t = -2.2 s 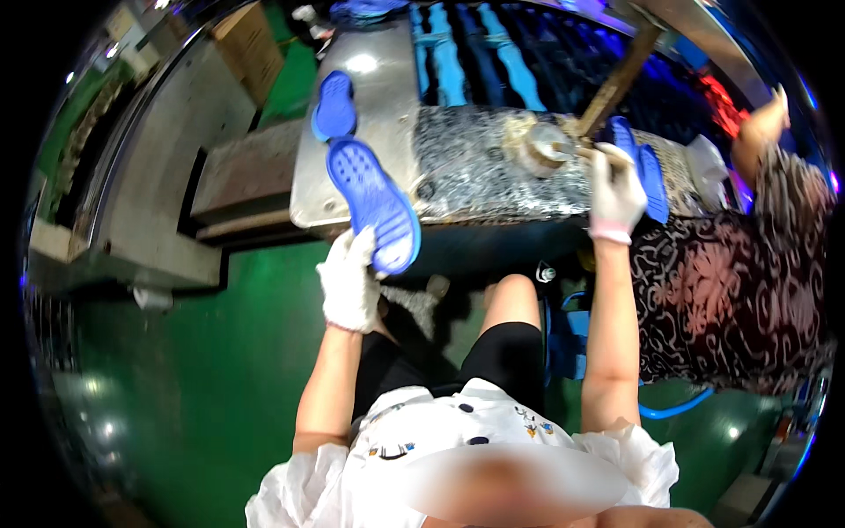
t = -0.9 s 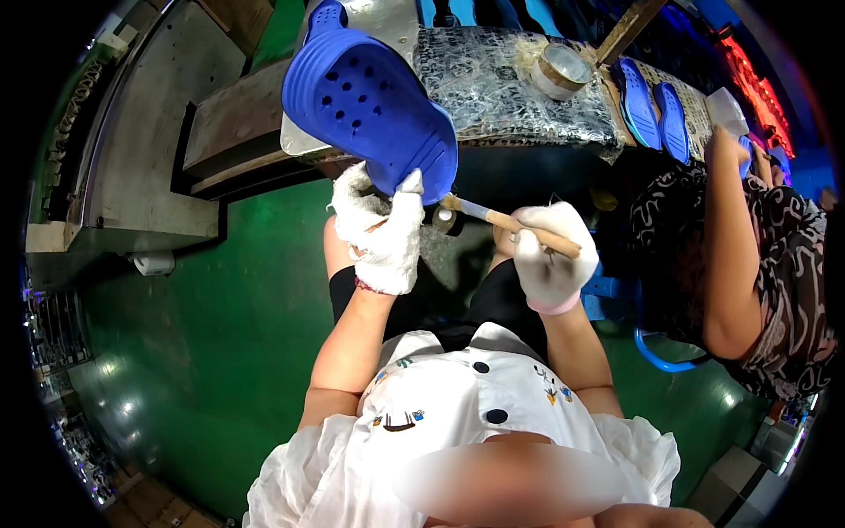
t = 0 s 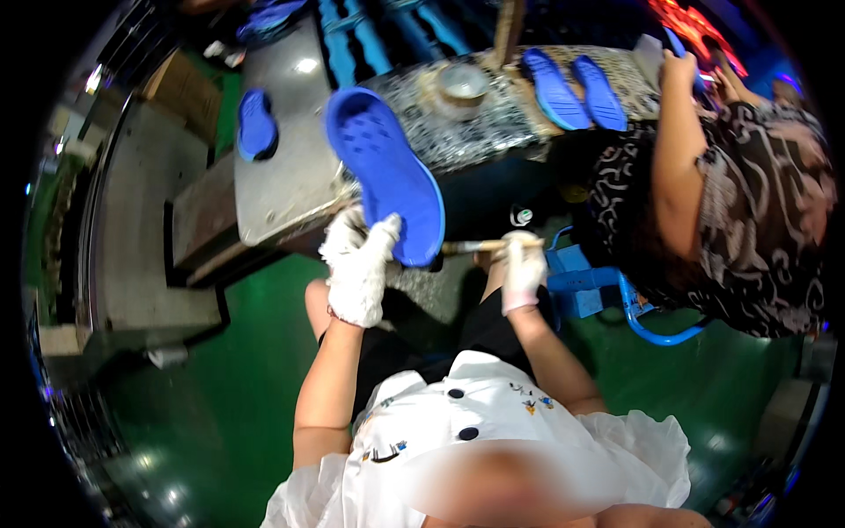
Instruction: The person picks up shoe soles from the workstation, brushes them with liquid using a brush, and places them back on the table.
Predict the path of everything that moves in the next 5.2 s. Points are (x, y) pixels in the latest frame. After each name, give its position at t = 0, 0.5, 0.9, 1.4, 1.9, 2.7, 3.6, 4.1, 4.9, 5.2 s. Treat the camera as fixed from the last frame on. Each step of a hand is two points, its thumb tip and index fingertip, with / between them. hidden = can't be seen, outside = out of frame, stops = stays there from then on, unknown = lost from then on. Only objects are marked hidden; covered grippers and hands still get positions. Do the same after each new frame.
wooden-handled brush: (488, 246) (469, 257) (465, 258) (472, 251) (483, 234) (468, 273) (471, 248) (449, 271) hidden hidden
blue shoe sole: (388, 176) (603, 83) (584, 72) (584, 72) (584, 72) (584, 72) (584, 72) hidden hidden hidden
blue shoe sole: (255, 125) (255, 125) (259, 113) (232, 164) (250, 239) (294, 254) (275, 255) (340, 214) (553, 77) (553, 77)
left hand: (397, 217)/(384, 218) (590, 91)/(575, 94) (262, 101)/(238, 108) (220, 181)/(226, 190) (286, 251)/(265, 255) (346, 272)/(303, 271) (302, 262)/(285, 252) (362, 236)/(373, 233) (425, 216)/(434, 232) (423, 282)/(424, 292)
right hand: (511, 242)/(506, 240) (486, 248)/(483, 249) (483, 248)/(479, 248) (483, 241)/(478, 243) (495, 244)/(494, 235) (461, 292)/(460, 285) (479, 254)/(478, 249) (457, 262)/(460, 262) (454, 263)/(456, 265) (450, 268)/(450, 265)

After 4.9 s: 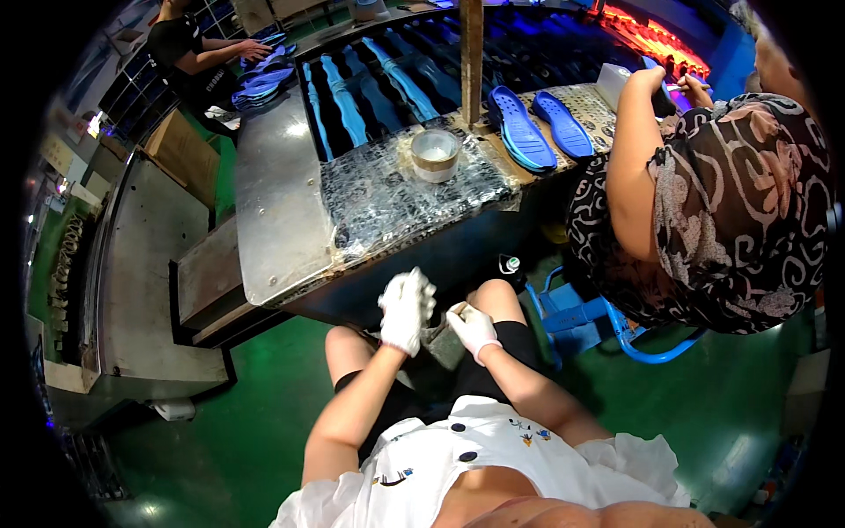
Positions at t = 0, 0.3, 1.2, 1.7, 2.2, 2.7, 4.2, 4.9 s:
wooden-handled brush: hidden hidden (444, 199) (478, 108) (479, 110) (453, 124) (453, 153) (453, 153)
left hand: (417, 273)/(426, 287) (422, 335)/(423, 344) (436, 344)/(428, 347) (430, 341)/(422, 344) (431, 338)/(425, 343) (432, 341)/(424, 344) (436, 348)/(428, 325) (439, 345)/(430, 330)
right hand: (448, 314)/(451, 316) (445, 320)/(445, 317) (432, 258)/(424, 247) (427, 167)/(450, 120) (430, 169)/(454, 121) (447, 158)/(439, 132) (424, 331)/(421, 327) (424, 331)/(419, 327)

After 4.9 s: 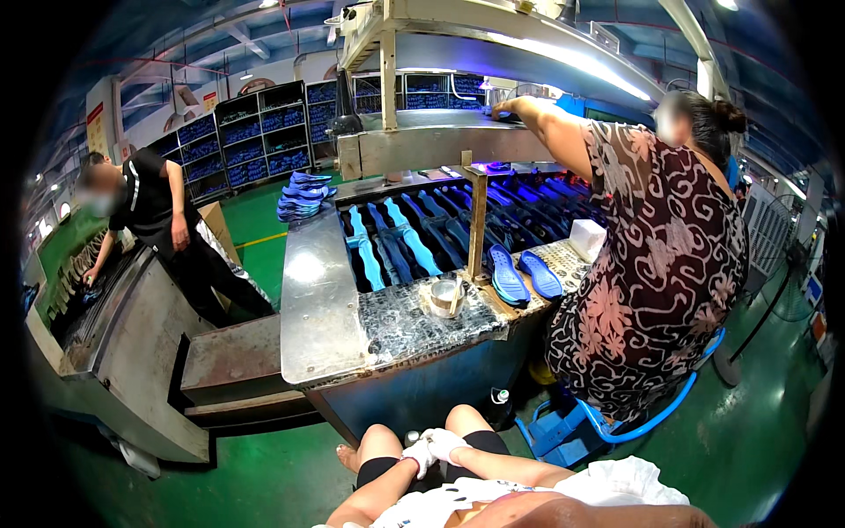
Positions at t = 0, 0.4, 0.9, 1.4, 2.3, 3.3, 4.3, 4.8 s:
left hand: (437, 461)/(428, 449) (438, 459)/(428, 445) (438, 461)/(426, 445) (441, 461)/(430, 449) (439, 461)/(434, 455) (441, 465)/(433, 458) (440, 459)/(435, 457) (355, 332)/(351, 312)
right hand: (425, 444)/(419, 442) (426, 444)/(421, 440) (424, 444)/(420, 441) (427, 443)/(422, 442) (427, 444)/(420, 443) (431, 448)/(425, 446) (428, 446)/(423, 444) (481, 349)/(481, 339)

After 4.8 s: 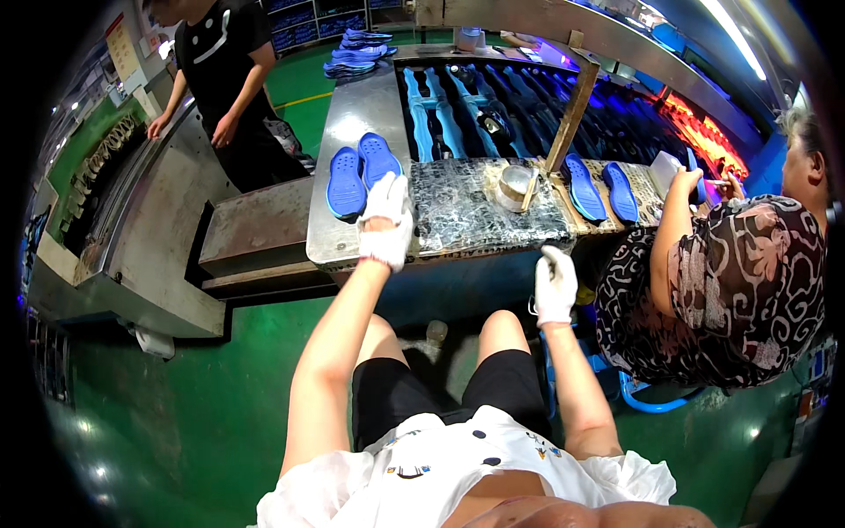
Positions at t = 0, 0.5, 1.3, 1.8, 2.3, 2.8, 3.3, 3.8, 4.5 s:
wooden-handled brush: (529, 190) (532, 193) (550, 177) (545, 186) (572, 233) (529, 301) (501, 334) (500, 328) (509, 320)
blue shoe sole: (379, 161) (390, 186) (390, 190) (388, 179) (385, 241) (374, 294) (379, 301) (383, 297) (371, 288)
left hand: (404, 210)/(403, 186) (395, 230)/(394, 222) (396, 232)/(391, 225) (395, 220)/(391, 212) (376, 258)/(373, 256) (427, 307)/(406, 291) (435, 317)/(418, 305) (432, 310)/(419, 296) (423, 299)/(399, 284)
right hand: (540, 263)/(543, 251) (530, 211)/(525, 189) (548, 157)/(553, 159) (547, 190)/(548, 179) (574, 250)/(575, 235) (551, 315)/(547, 304) (509, 343)/(510, 335) (506, 330)/(506, 325) (523, 315)/(521, 312)

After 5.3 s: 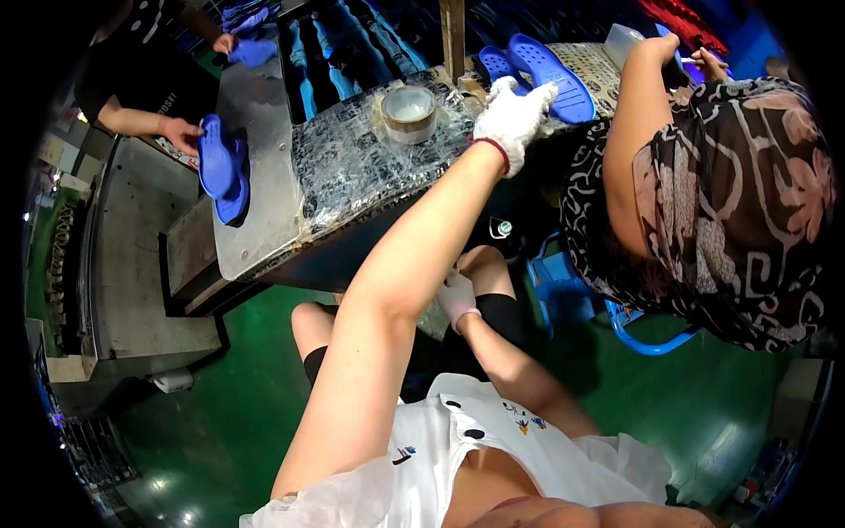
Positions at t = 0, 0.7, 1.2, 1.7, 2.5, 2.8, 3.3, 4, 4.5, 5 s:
wooden-handled brush: (430, 287) (429, 289) (437, 284) (438, 286) (399, 307) (396, 311) (395, 315) (388, 272) (390, 289) (435, 301)
blue shoe sole: (216, 156) (233, 168) (240, 217) (236, 245) (258, 297) (257, 297) (258, 298) (269, 310) (285, 308) (318, 268)
left hand: (552, 102)/(519, 89) (256, 203)/(239, 196) (271, 253)/(267, 258) (258, 264)/(254, 258) (327, 294)/(299, 284) (324, 292)/(297, 288) (322, 290)/(303, 287) (343, 311)/(323, 299) (362, 324)/(344, 304) (378, 303)/(363, 281)
right hand: (431, 272)/(432, 274) (438, 274)/(440, 275) (445, 268)/(446, 269) (446, 272)/(446, 274) (417, 310)/(412, 306) (417, 311)/(411, 308) (417, 311)/(410, 310) (396, 296)/(392, 279) (395, 312)/(393, 289) (423, 307)/(418, 294)

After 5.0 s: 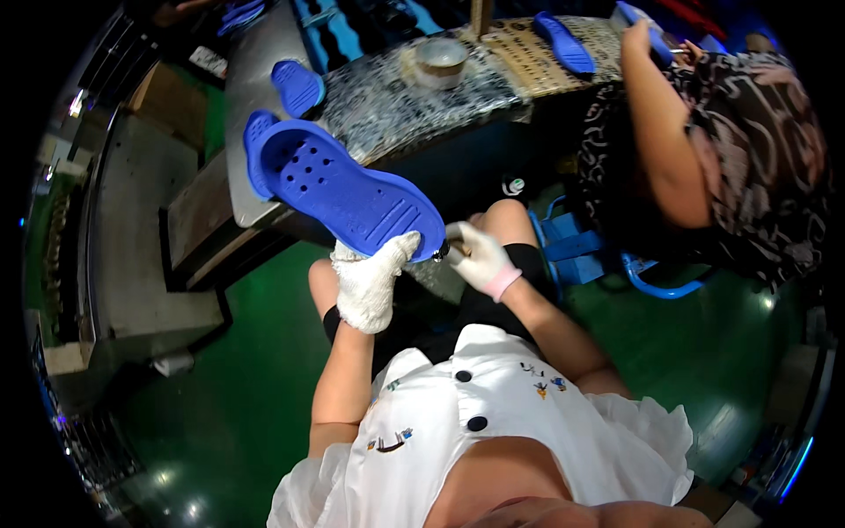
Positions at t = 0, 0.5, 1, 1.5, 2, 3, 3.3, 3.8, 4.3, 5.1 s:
wooden-handled brush: (456, 244) (484, 237) (473, 247) (471, 246) (465, 245) (455, 244) (456, 241) (470, 219) (455, 224) (457, 232)
blue shoe sole: (350, 193) (436, 142) (411, 174) (420, 176) (448, 156) (513, 45) stops
blue shoe sole: (297, 87) (297, 87) (297, 87) (297, 87) (297, 87) (299, 101) (315, 165) (301, 179) (298, 216) (299, 218)
left hand: (409, 232)/(392, 211) (455, 211)/(445, 177) (434, 236)/(419, 209) (436, 242)/(419, 214) (470, 214)/(455, 188) (326, 142)/(323, 136) (335, 201)/(327, 203) (335, 197)/(327, 190) (368, 209)/(327, 204) (369, 217)/(324, 209)
right hand: (443, 251)/(438, 238) (479, 239)/(473, 227) (455, 257)/(455, 239) (447, 260)/(452, 239) (453, 255)/(450, 242) (461, 245)/(456, 242) (463, 234)/(458, 232) (483, 219)/(480, 210) (482, 230)/(474, 221) (479, 224)/(482, 223)

